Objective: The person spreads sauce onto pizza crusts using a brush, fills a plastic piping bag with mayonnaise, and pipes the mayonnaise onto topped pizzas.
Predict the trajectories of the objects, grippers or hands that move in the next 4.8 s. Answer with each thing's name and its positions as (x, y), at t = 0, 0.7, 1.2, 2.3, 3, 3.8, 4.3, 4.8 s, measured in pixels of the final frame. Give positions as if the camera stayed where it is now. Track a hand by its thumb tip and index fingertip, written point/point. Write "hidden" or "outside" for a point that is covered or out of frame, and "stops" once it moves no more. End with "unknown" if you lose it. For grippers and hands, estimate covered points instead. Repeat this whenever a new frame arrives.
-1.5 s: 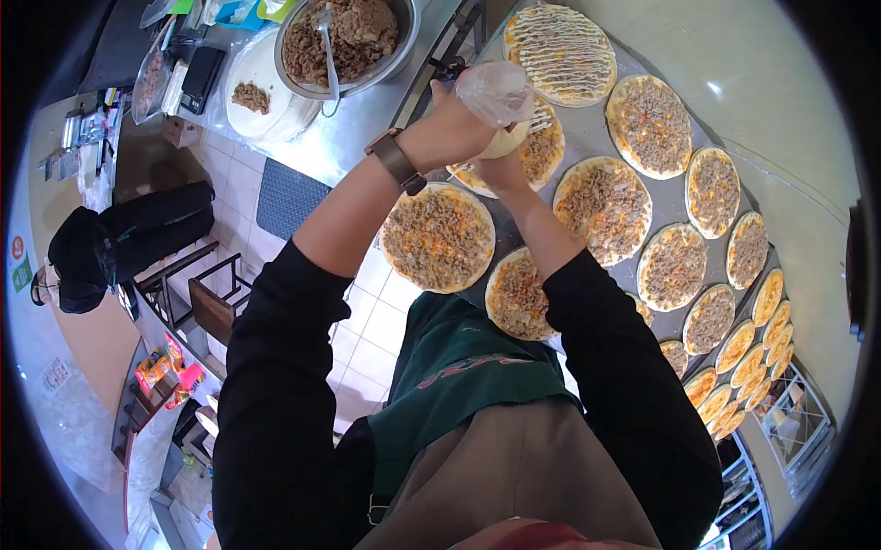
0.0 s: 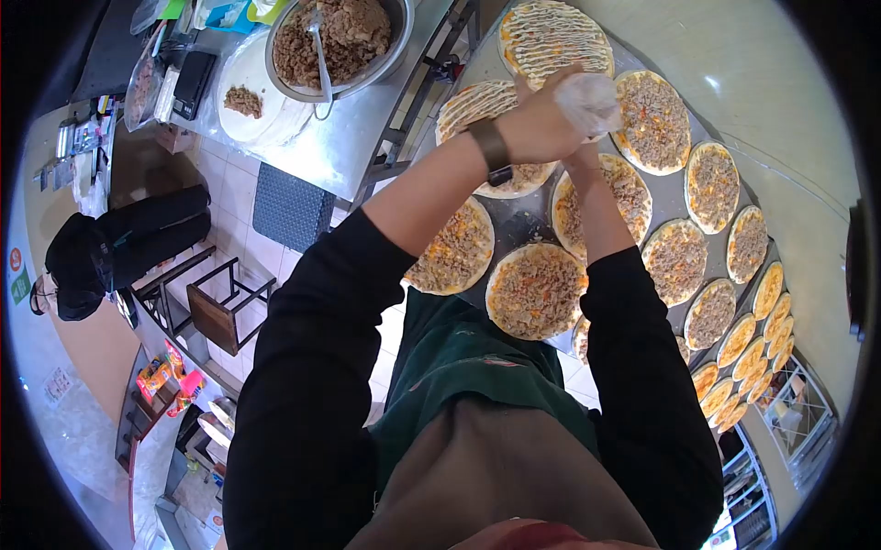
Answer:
plastic piping bag of mayonnaise: (584, 113) (550, 141) (586, 148) (399, 160) (358, 190) (366, 226) (392, 214) (393, 236)
left hand: (586, 128)/(601, 114) (578, 153)/(589, 123) (597, 171)/(608, 128) (395, 178)/(412, 161) (354, 203)/(359, 174) (374, 240)/(378, 203) (400, 235)/(411, 195) (400, 256)/(411, 223)
right hand: (521, 137)/(535, 104) (488, 160)/(506, 120) (518, 157)/(536, 117) (388, 206)/(392, 149) (338, 204)/(336, 178) unknown

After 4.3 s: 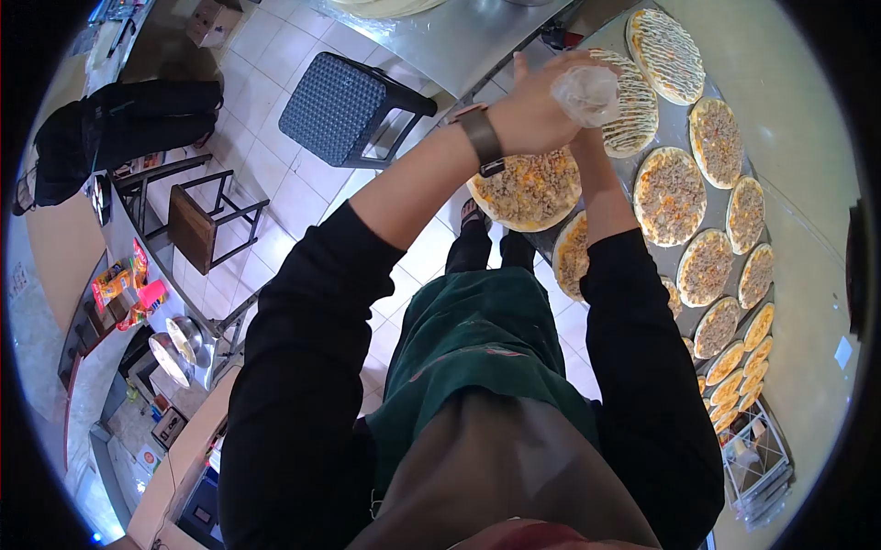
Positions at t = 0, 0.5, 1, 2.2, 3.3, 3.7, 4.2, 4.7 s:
plastic piping bag of mayonnaise: (585, 99) (586, 117) (548, 138) (621, 155) (557, 158) (581, 134) (520, 178) (552, 176)
left hand: (587, 121)/(614, 90) (586, 139)/(613, 112) (558, 158)/(581, 127) (608, 172)/(637, 153) (597, 156)/(586, 168) (641, 130)/(631, 144) (573, 183)/(578, 160) (589, 185)/(600, 177)

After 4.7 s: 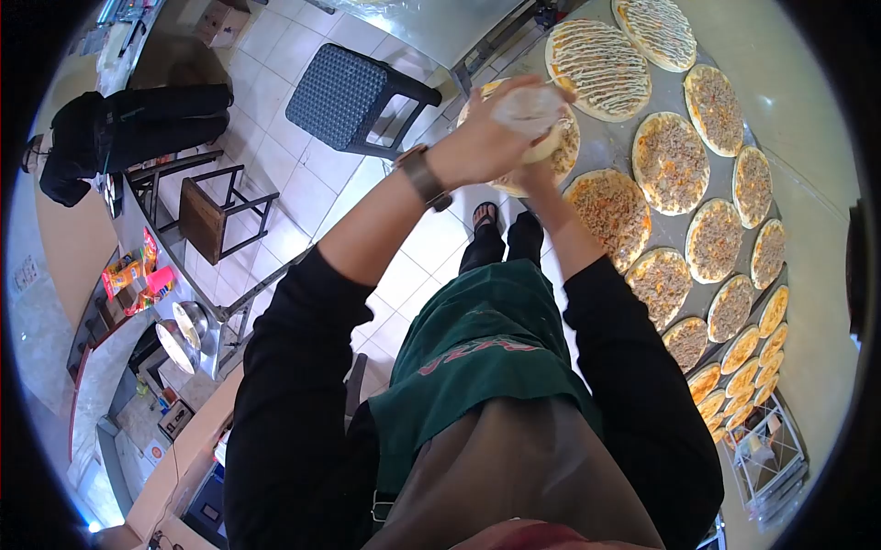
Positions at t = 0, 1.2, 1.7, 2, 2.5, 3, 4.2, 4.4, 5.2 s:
plastic piping bag of mayonnaise: (533, 118) (561, 142) (579, 136) (579, 147) (604, 144) (627, 144) (778, 133) (794, 132) (797, 89)
left hand: (563, 112)/(577, 109) (579, 142)/(603, 124) (594, 146)/(610, 124) (600, 147)/(620, 132) (613, 161)/(639, 143) (639, 154)/(655, 140) (829, 143)/(811, 161) (822, 142)/(813, 146) unknown
right hand: (501, 130)/(514, 97) (554, 112)/(549, 99) (557, 115)/(551, 107) (544, 138)/(536, 129) (566, 132)/(556, 124) unknown

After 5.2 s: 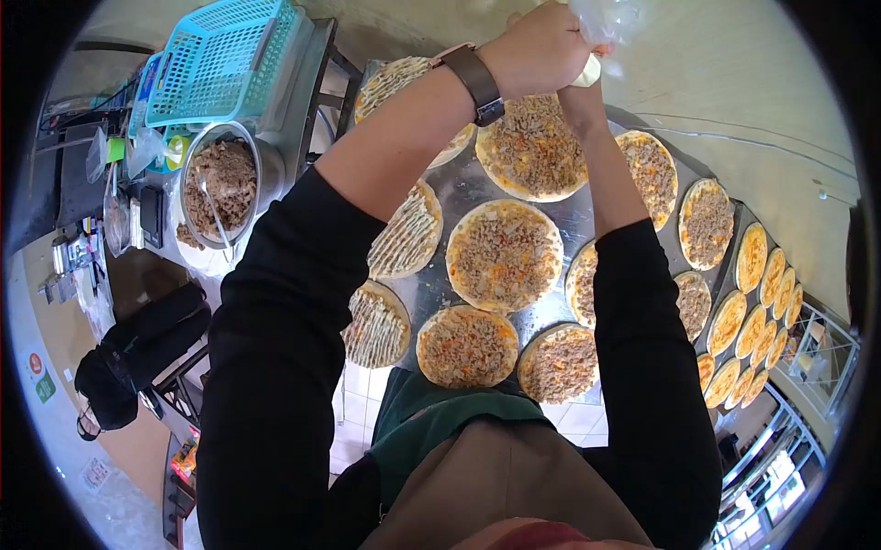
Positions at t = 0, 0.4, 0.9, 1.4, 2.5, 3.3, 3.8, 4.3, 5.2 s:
plastic piping bag of mayonnaise: (589, 49) (586, 44) (603, 50) (575, 49) (620, 78) (624, 86) (645, 87) (632, 86) (599, 88)
left hand: (603, 36)/(621, 40) (587, 37)/(591, 45) (603, 49)/(613, 53) (595, 51)/(609, 49) (619, 75)/(617, 76) (626, 86)/(630, 91) (640, 86)/(643, 90) (641, 85)/(648, 87) (637, 52)/(639, 79)
right hand: (530, 66)/(547, 40) (546, 44)/(557, 38) (554, 51)/(563, 34) (553, 61)/(556, 45) (594, 62)/(578, 51) (579, 72)/(574, 54) (583, 83)/(586, 67) (565, 92)/(577, 71) (547, 130)/(554, 91)

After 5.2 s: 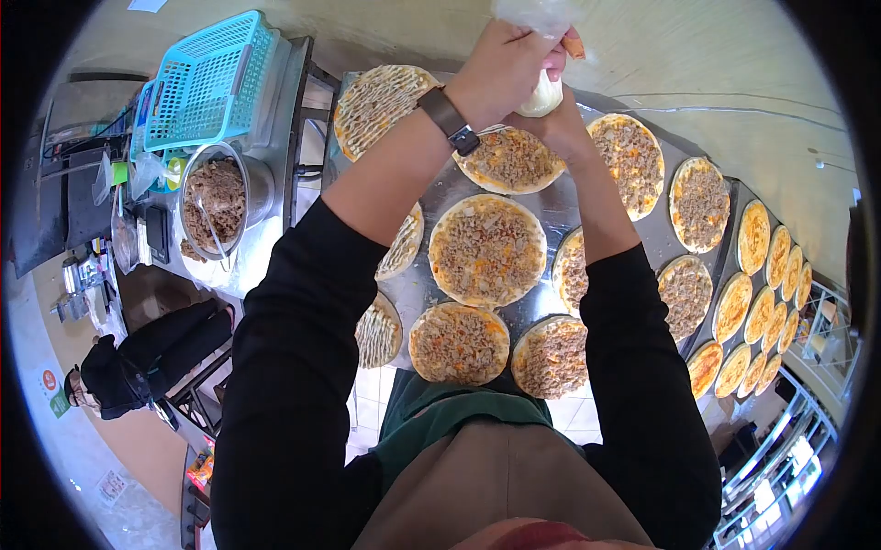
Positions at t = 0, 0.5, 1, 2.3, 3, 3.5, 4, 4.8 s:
plastic piping bag of mayonnaise: (540, 69) (535, 69) (545, 72) (529, 71) (555, 71) (532, 81) (532, 85) (557, 92)
left hand: (563, 23)/(576, 52) (549, 57)/(546, 49) (561, 65)/(573, 74) (559, 58)/(569, 76) (569, 82)/(578, 74) (550, 80)/(553, 80) (547, 95)/(550, 106) (559, 113)/(572, 117)
right hand: (497, 120)/(503, 80) (501, 75)/(509, 67) (529, 73)/(527, 63) (487, 87)/(507, 52) (502, 92)/(520, 63) (512, 106)/(528, 82) (546, 101)/(545, 93) (501, 123)/(512, 100)

